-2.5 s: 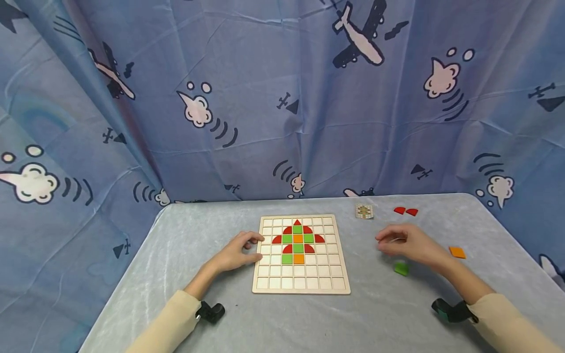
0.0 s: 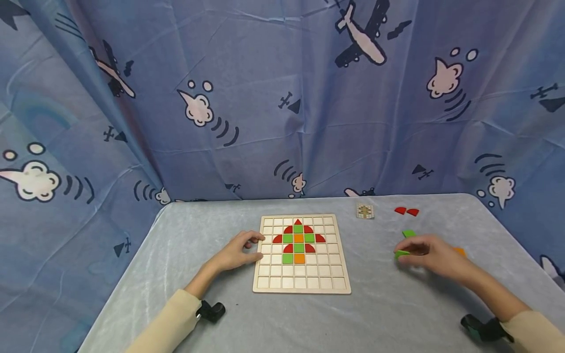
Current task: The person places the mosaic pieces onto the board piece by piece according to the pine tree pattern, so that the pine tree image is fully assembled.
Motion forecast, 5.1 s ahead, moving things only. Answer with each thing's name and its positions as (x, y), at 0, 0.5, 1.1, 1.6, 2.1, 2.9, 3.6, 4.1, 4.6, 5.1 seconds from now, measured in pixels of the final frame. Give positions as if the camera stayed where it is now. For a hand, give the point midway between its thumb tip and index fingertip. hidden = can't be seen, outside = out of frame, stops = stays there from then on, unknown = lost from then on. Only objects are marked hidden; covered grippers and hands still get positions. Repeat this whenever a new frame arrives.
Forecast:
green square mosaic tile: (402, 254) (381, 250) (360, 244) (337, 249) (318, 256) (310, 258) stops
right hand: (405, 255) (389, 245) (369, 242) (347, 247) (328, 252) (320, 255) (322, 256) (330, 252) (362, 241) (404, 220)

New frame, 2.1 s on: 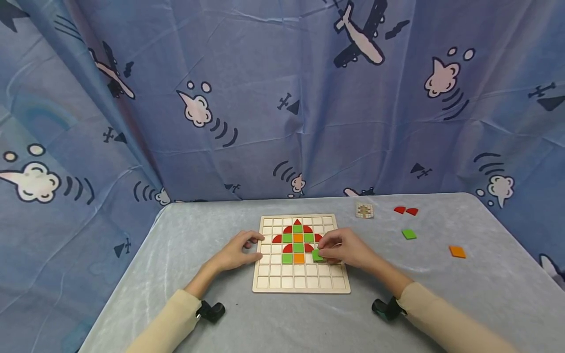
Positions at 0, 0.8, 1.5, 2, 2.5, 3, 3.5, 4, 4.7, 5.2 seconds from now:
right hand: (327, 252) (320, 255) (321, 256) (329, 252) (362, 241) (403, 220) (414, 204) (409, 203) (407, 209) (408, 210)

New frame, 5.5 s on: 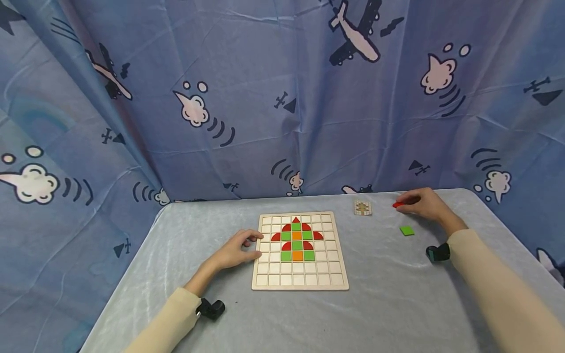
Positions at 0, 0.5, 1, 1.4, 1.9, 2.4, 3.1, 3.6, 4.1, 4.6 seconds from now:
red quarter-circle mosaic tile: (397, 205) (400, 200) (400, 200) (392, 200) (374, 201) (355, 211) (332, 227) (309, 238) (291, 241) (282, 249)
right hand: (406, 206) (408, 201) (408, 202) (400, 203) (381, 204) (362, 214) (339, 227) (320, 235) (303, 238) (292, 246)

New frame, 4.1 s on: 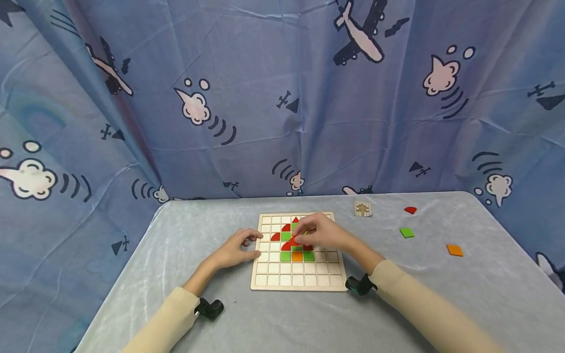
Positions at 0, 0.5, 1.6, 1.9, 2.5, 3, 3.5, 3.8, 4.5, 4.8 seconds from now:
red quarter-circle mosaic tile: (292, 242) (282, 250) (275, 255) stops
right hand: (303, 239) (292, 246) (284, 250) stops

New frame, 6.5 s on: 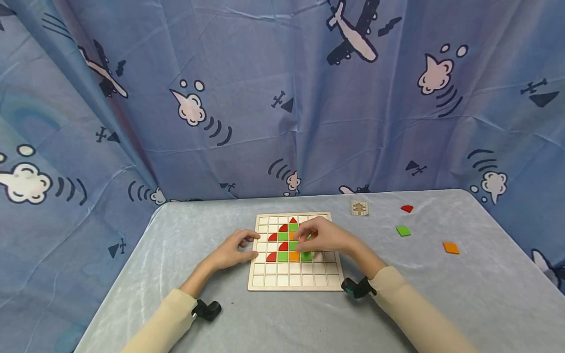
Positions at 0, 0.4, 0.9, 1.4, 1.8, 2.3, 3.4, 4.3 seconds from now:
right hand: (305, 245) (336, 237) (385, 220) (410, 209) (416, 205) (415, 204) (416, 209) (419, 208)

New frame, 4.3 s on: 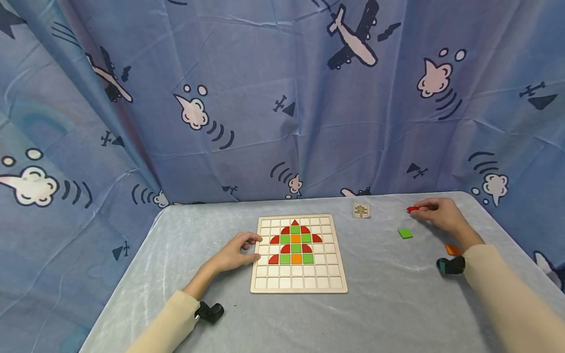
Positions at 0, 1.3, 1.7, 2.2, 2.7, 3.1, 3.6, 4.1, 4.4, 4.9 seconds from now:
red quarter-circle mosaic tile: (413, 209) (395, 211) (386, 216) (367, 225) (352, 236) (342, 244) (330, 253) (321, 257) stops
right hand: (420, 210) (403, 213) (396, 217) (373, 223) (359, 237) (349, 246) (339, 253) (331, 257) stops

